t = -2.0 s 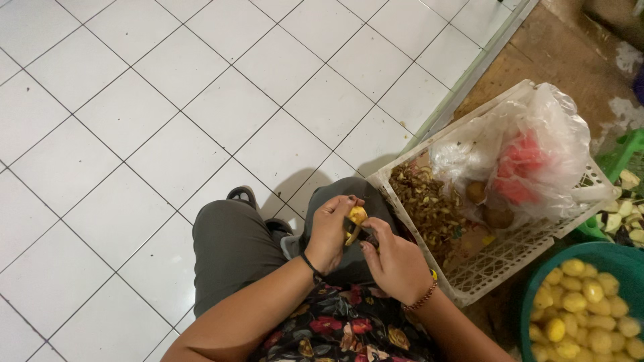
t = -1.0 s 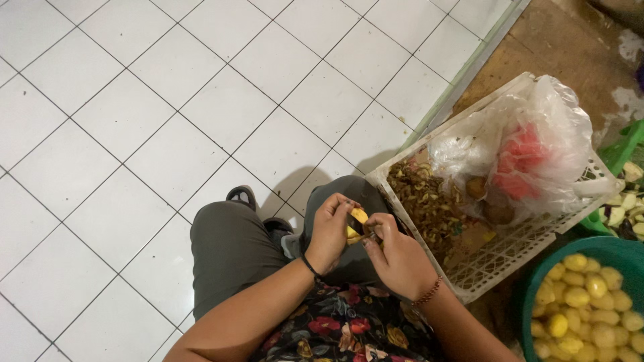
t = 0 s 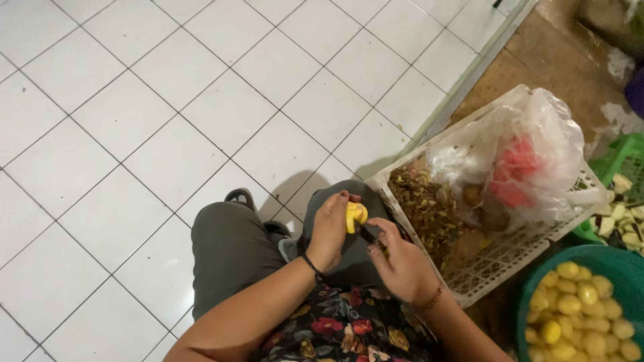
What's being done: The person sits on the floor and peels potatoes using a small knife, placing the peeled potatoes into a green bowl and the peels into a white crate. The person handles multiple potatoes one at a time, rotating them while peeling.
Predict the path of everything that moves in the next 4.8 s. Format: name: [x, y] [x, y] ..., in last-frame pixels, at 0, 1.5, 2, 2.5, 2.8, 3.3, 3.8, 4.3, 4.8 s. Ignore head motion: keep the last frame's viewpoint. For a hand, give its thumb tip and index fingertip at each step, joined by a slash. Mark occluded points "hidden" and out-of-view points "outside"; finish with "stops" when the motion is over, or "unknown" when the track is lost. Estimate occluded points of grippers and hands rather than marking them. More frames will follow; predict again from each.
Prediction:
peeled yellow potato: [355, 216] [358, 219] [360, 223] [360, 227] [363, 226] [357, 215] [363, 209] [370, 220] [372, 223]
knife with black and yellow handle: [374, 241] [371, 233] [373, 236] [375, 235] [398, 260] [444, 251] [426, 231] [392, 240] [390, 236]
left hand: [344, 194]/[358, 202] [348, 194]/[359, 204] [350, 199]/[367, 208] [353, 204]/[363, 199] [352, 206]/[358, 199] [349, 193]/[360, 200] [372, 221]/[363, 188] [377, 239]/[378, 190] [380, 241]/[382, 191]
right hand: [373, 248]/[375, 220] [371, 243]/[376, 219] [375, 247]/[379, 221] [375, 243]/[380, 223] [387, 231]/[383, 221] [434, 221]/[435, 197] [416, 231]/[416, 208] [393, 252]/[393, 224] [390, 247]/[392, 224]

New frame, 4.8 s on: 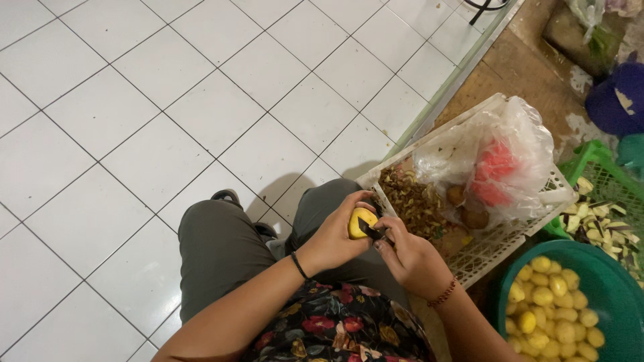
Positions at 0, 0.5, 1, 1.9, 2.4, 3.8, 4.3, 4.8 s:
peeled yellow potato: [362, 223] [344, 202] [334, 193] [334, 194] [341, 199] [374, 216] [369, 219] [369, 216]
knife with black and yellow handle: [379, 236] [432, 247] [425, 206] [347, 214] [353, 210] [382, 222] [380, 228] [386, 228]
left hand: [370, 240]/[372, 192] [345, 198]/[350, 181] [324, 178]/[340, 179] [325, 184]/[334, 179] [333, 190]/[343, 186] [370, 206]/[378, 203] [365, 211]/[370, 205] [370, 209]/[374, 202]
right hand: [379, 247]/[381, 224] [426, 216]/[430, 205] [424, 217]/[427, 188] [350, 225]/[353, 195] [353, 222]/[358, 199] [381, 230]/[388, 214] [381, 237]/[384, 223] [385, 240]/[390, 218]

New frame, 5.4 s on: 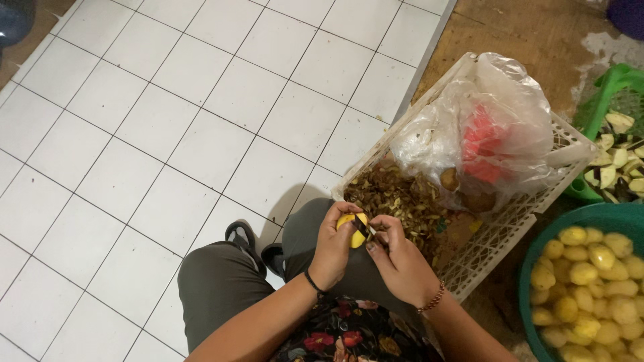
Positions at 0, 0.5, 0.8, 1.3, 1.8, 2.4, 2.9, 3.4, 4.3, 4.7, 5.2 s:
peeled yellow potato: [353, 229] [356, 235] [358, 238] [353, 230] [343, 223] [338, 228] [342, 232] [348, 233] [358, 241] stops
knife with black and yellow handle: [370, 233] [373, 232] [376, 233] [408, 213] [349, 251] [333, 250] [342, 246] [347, 242] [380, 233] [371, 245] [357, 252]
left hand: [355, 222]/[359, 213] [359, 234]/[363, 218] [362, 237]/[362, 223] [347, 218]/[358, 211] [327, 205]/[344, 209] [325, 210]/[336, 218] [329, 213]/[342, 219] [336, 213]/[348, 222] [350, 220]/[362, 226] [342, 213]/[360, 225] [345, 214]/[360, 228]
right hand: [373, 244]/[374, 225] [375, 242]/[377, 227] [377, 241]/[376, 234] [402, 221]/[403, 201] [354, 257]/[356, 224] [343, 253]/[345, 228] [351, 250]/[354, 226] [355, 247]/[359, 227] [374, 225]/[379, 217] [376, 251]/[378, 222] [367, 259]/[367, 231]

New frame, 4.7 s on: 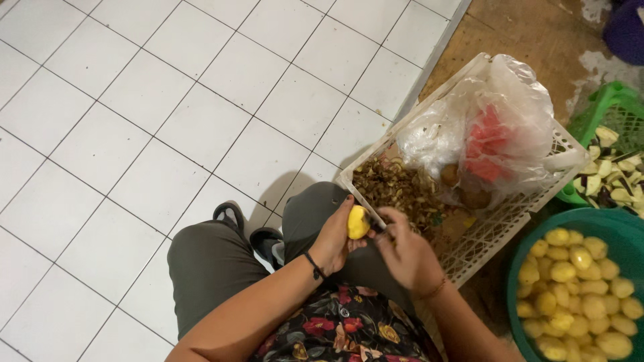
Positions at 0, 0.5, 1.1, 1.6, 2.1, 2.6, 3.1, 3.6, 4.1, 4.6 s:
peeled yellow potato: [357, 222] [361, 225] [360, 221] [368, 212] [393, 226] [580, 270] [566, 286] hidden hidden hidden
knife with black and yellow handle: [380, 229] [365, 235] [434, 218] [445, 218] [502, 259] stops
left hand: [349, 198]/[365, 212] [351, 200]/[365, 215] [355, 215]/[366, 204] [377, 229]/[364, 184] [399, 245]/[389, 190] [417, 251]/[424, 207] [411, 251]/[421, 208] [411, 248]/[423, 206] [412, 249]/[423, 207] [419, 251]/[430, 211]
right hand: [381, 238]/[385, 210] [371, 245]/[373, 218] [434, 226]/[445, 205] [441, 225]/[448, 209] [393, 232]/[391, 203] [566, 271]/[590, 258] [532, 296]/[562, 278] [541, 265]/[558, 256] [580, 287]/[581, 289] [543, 230]/[548, 216]

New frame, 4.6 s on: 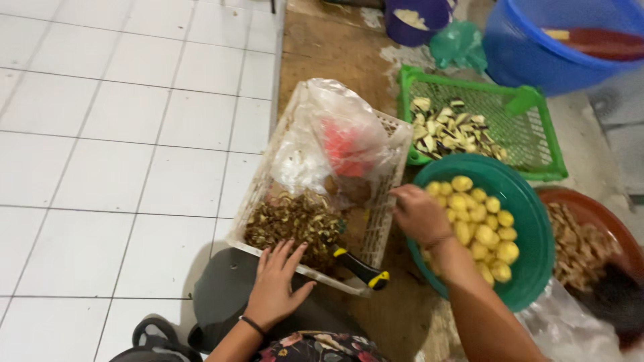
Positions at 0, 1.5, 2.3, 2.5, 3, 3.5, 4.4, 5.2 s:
knife with black and yellow handle: [356, 265] [356, 265] [347, 246] [342, 253] [301, 266] [261, 309] [262, 306] [266, 305]
large brown potato: [354, 191] [262, 260] [264, 246] [271, 257] [259, 256] [264, 261] [268, 277] [271, 283]
left hand: [312, 284]/[302, 243] [238, 259]/[253, 246] [211, 262]/[253, 251] [226, 267]/[263, 266] [201, 275]/[244, 273] [212, 270]/[245, 267] [226, 272]/[253, 273] [237, 271]/[261, 276]
right hand: [396, 209]/[393, 196] [276, 291]/[266, 233] [344, 248]/[339, 231] [343, 257]/[329, 232] [308, 272]/[299, 244] [273, 315]/[267, 287] [274, 315]/[269, 290] [277, 312]/[273, 289]

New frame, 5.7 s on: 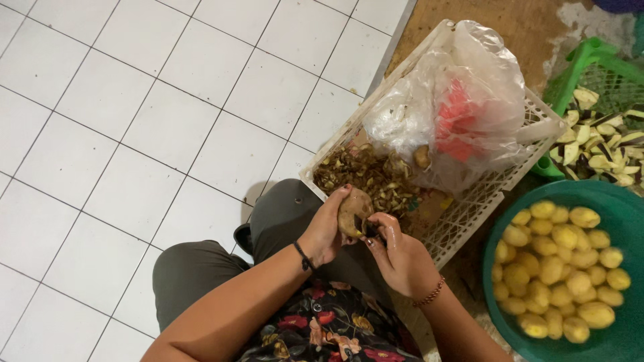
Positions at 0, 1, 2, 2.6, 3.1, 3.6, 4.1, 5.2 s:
knife with black and yellow handle: [368, 229] [370, 224] [371, 223] [372, 221] [387, 213] [383, 222] [383, 217] [387, 215]
left hand: [345, 188]/[359, 197] [350, 192]/[364, 203] [347, 191]/[360, 199] [351, 192]/[362, 199] [358, 195]/[370, 202] [353, 193]/[368, 196] stops
right hand: [373, 242]/[376, 217] [374, 238]/[376, 216] [378, 237]/[380, 209] [378, 232]/[379, 210] [392, 224]/[393, 200] [386, 236]/[387, 204] [383, 228]/[387, 208] [388, 227]/[389, 204]

